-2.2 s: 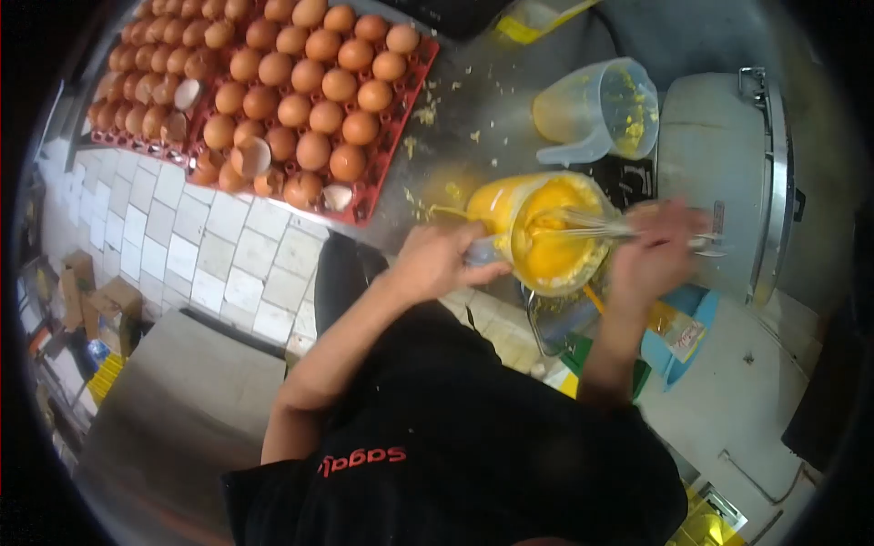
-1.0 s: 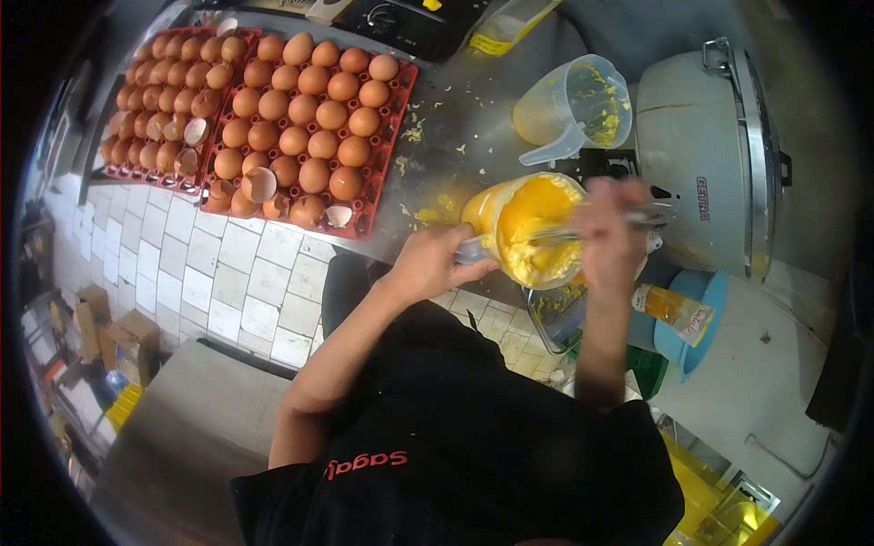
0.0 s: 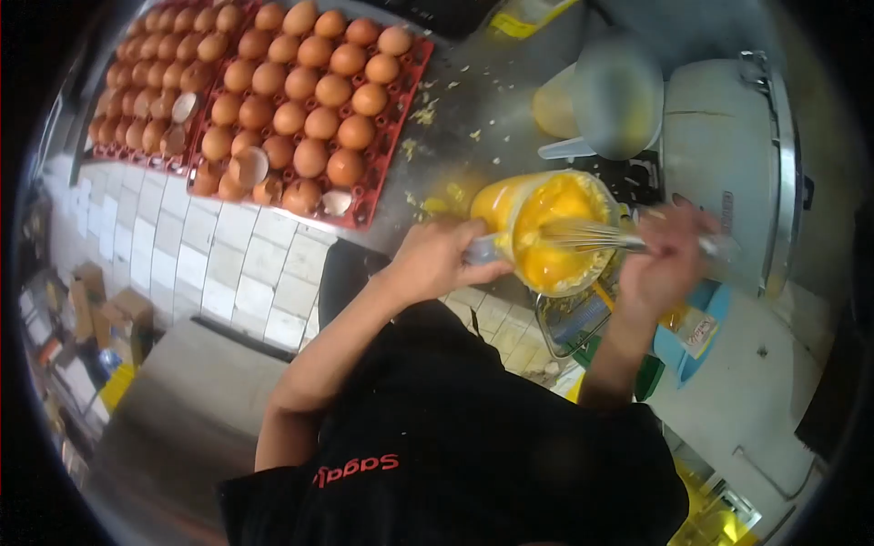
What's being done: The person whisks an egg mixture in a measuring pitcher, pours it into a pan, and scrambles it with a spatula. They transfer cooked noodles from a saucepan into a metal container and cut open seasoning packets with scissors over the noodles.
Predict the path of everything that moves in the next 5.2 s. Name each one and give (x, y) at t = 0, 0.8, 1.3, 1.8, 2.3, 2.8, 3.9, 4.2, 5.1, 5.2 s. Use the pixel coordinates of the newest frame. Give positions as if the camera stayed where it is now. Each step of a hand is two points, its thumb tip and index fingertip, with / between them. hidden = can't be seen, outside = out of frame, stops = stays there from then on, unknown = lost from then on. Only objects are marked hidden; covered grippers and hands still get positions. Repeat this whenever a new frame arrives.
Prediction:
clear measuring pitcher for egg mixture: (544, 229) (547, 230) (551, 230) (548, 213) (553, 216) (544, 213) (545, 207) (542, 209) (539, 216) (539, 216)
metal whisk: (628, 239) (625, 254) (671, 276) (634, 271) (687, 212) (615, 217) (596, 232) (620, 234) (608, 227) (627, 252)
left hand: (505, 265)/(482, 236) (507, 267)/(481, 241) (506, 268)/(498, 228) (511, 259)/(501, 222) (508, 258)/(499, 216) (503, 260)/(490, 220) (510, 258)/(493, 219) (506, 255)/(492, 218) outside outside
right hand: (579, 216)/(583, 230) (621, 222)/(623, 233) (737, 259)/(741, 285) (627, 241)/(650, 260) (708, 169)/(725, 199) (624, 201)/(638, 218) (579, 203)/(585, 225) (618, 198)/(624, 217) (606, 198)/(615, 217) (656, 223)/(651, 242)

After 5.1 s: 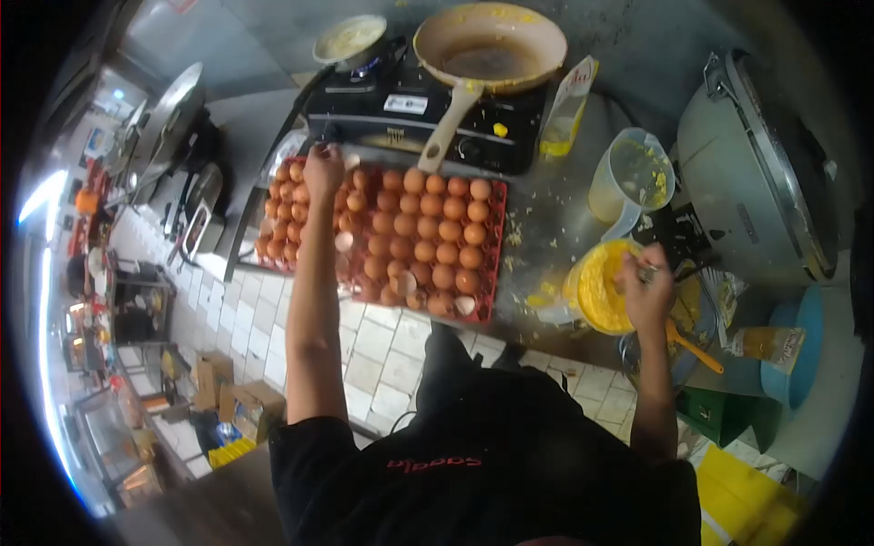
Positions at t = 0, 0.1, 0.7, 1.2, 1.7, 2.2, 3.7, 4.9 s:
metal whisk: (635, 276) (643, 288) (643, 274) (640, 264) (703, 323) (705, 339) (707, 254) (647, 178)
left hand: (335, 145)/(328, 146) (327, 149)/(318, 142) (330, 139)/(325, 128) (441, 273)/(440, 262) (585, 331)/(576, 301) (591, 327)/(582, 298) (579, 318)/(569, 295) (420, 133)/(447, 152)
right hand: (627, 257)/(638, 267) (655, 258)/(659, 273) (641, 250)/(645, 255) (642, 237)/(647, 251) (746, 316)/(749, 335) (742, 342)/(751, 356) (772, 307)/(761, 306) (608, 320)/(594, 318)

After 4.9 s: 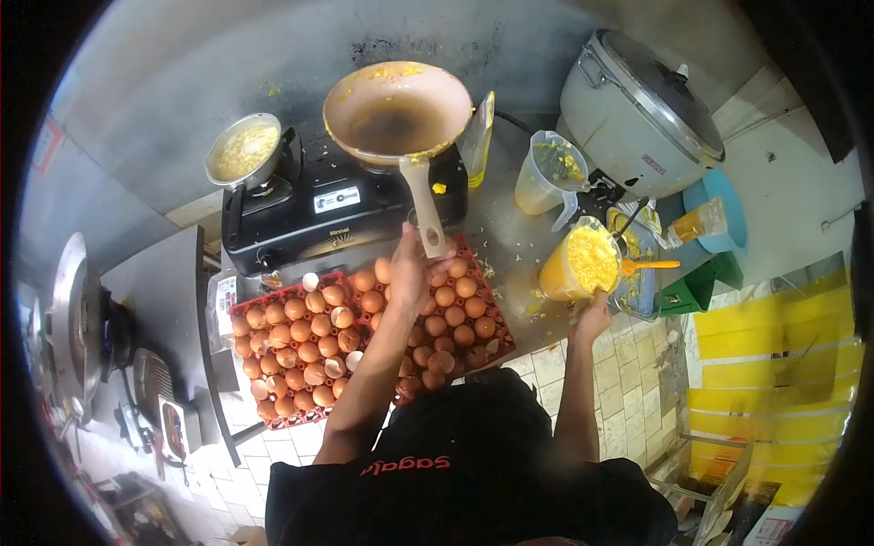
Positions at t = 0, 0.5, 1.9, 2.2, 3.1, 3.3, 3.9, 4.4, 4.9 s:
clear measuring pitcher for egg mixture: (579, 263) (559, 220) (512, 86) (505, 66) (455, 49) (446, 54) (432, 56) stops
left hand: (405, 225)/(433, 231) (411, 227)/(430, 237) (422, 231)/(436, 236) stops
right hand: (604, 287)/(593, 292) (611, 235)/(604, 235) (526, 32)/(540, 49) (513, 22)/(536, 35) (481, 23)/(492, 16) (470, 26)/(483, 20) (455, 29)/(469, 21) stops

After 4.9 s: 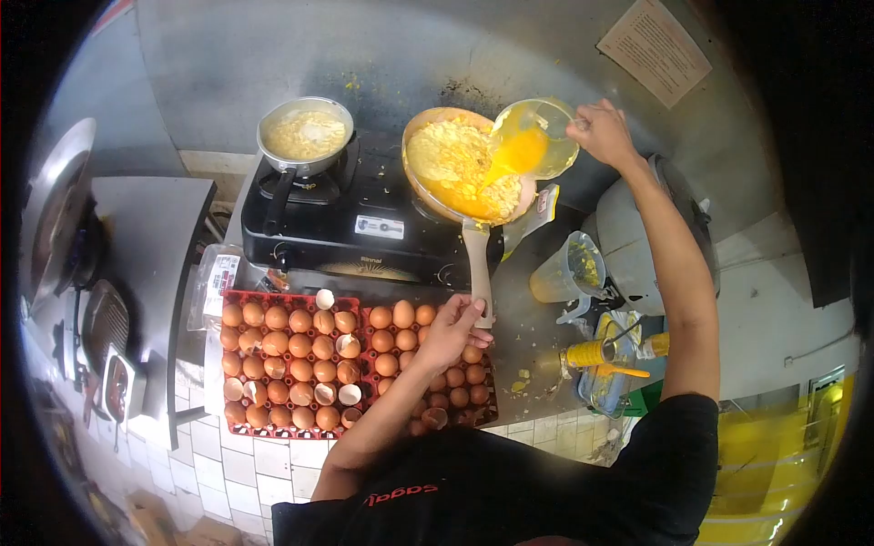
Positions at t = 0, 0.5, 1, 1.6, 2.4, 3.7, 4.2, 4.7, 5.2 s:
clear measuring pitcher for egg mixture: (535, 139) (539, 133) (546, 120) (551, 122) (549, 335) (536, 347) stops
beige frying pan: (467, 167) (469, 167) (468, 169) (472, 171) (519, 190) (528, 196) (492, 175) (463, 162) (463, 162)
orange spatula: (621, 370) (621, 370) (621, 370) (621, 370) (621, 370) (631, 369) (585, 227) (448, 152) (483, 138)
left hand: (479, 300)/(483, 306) (479, 302)/(482, 306) (479, 301)/(483, 306) (475, 304)/(480, 307) (484, 306)/(476, 303) (454, 330)/(454, 324) (486, 273)/(485, 278) (492, 269)/(495, 274) (485, 267)/(485, 272)
right hand: (573, 129)/(583, 123) (573, 128)/(584, 121) (575, 129)/(589, 123) (579, 138)/(586, 147) (588, 353)/(579, 357) (634, 376)/(635, 369) (608, 257)/(598, 238) (453, 158)/(461, 163) (478, 156)/(482, 162)

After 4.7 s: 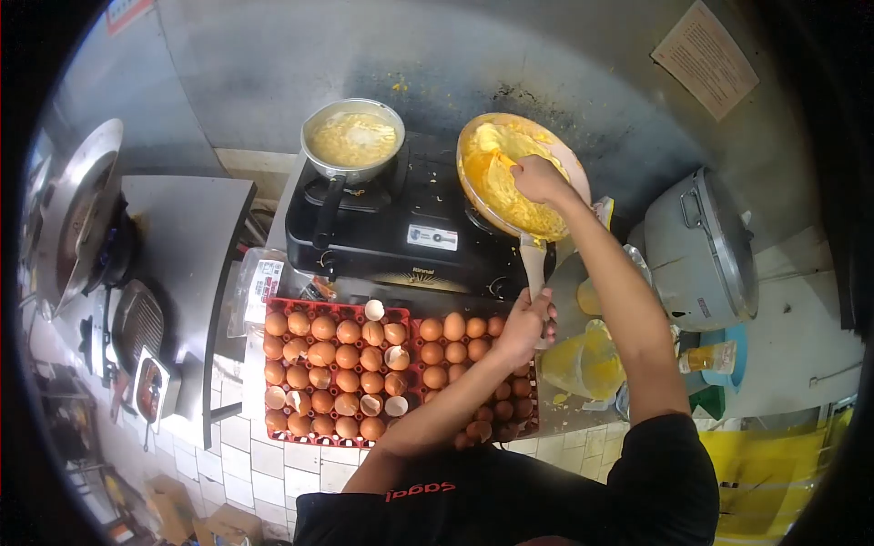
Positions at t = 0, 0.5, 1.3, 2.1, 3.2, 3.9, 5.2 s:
orange spatula: (505, 164) (540, 149) (525, 149) (542, 185) (560, 155) (561, 207) (544, 212)
right hand: (511, 169)/(517, 174) (534, 168)/(538, 173) (549, 166)/(540, 151) (554, 190)/(547, 182) (595, 156)/(594, 154) (576, 209)/(582, 215) (563, 219)/(563, 219)

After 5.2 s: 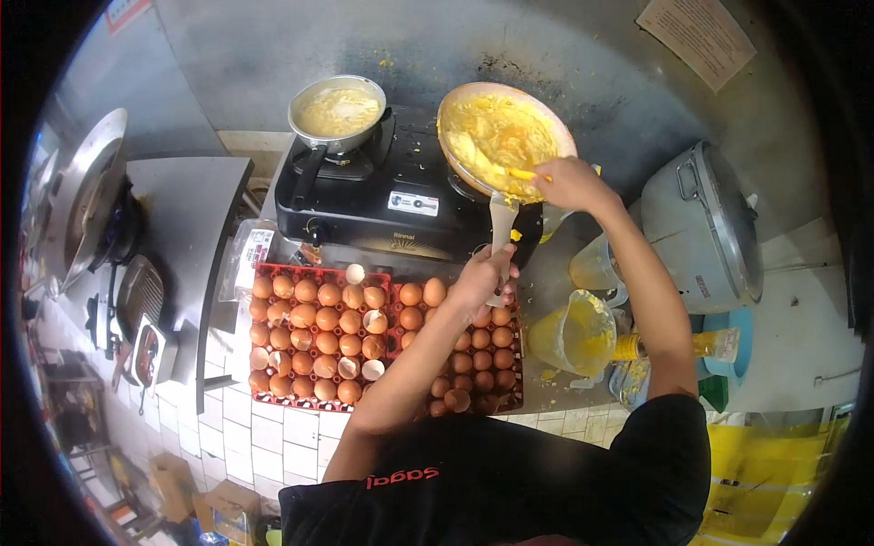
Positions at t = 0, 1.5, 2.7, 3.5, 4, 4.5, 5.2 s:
orange spatula: (516, 172) (541, 240) hidden hidden hidden hidden hidden
red egg tray with empty eggshells: (320, 337) (317, 347) (666, 392) (702, 411) (710, 370) (723, 351) (723, 351)
light blue plastic basin: (729, 343) (729, 343) (729, 343) (733, 324) (724, 297) stops
left hand: (510, 245)/(511, 253) (292, 411)/(286, 389) (642, 440)/(646, 429) (704, 420)/(700, 410) (710, 386)/(709, 377) (720, 379)/(718, 377) (524, 517)/(507, 522)
right hand: (539, 181)/(541, 182) (613, 399)/(610, 380) (693, 472)/(687, 462) (751, 354)/(745, 353) (747, 384)/(743, 378) (698, 422)/(693, 421) (643, 428)/(642, 430)

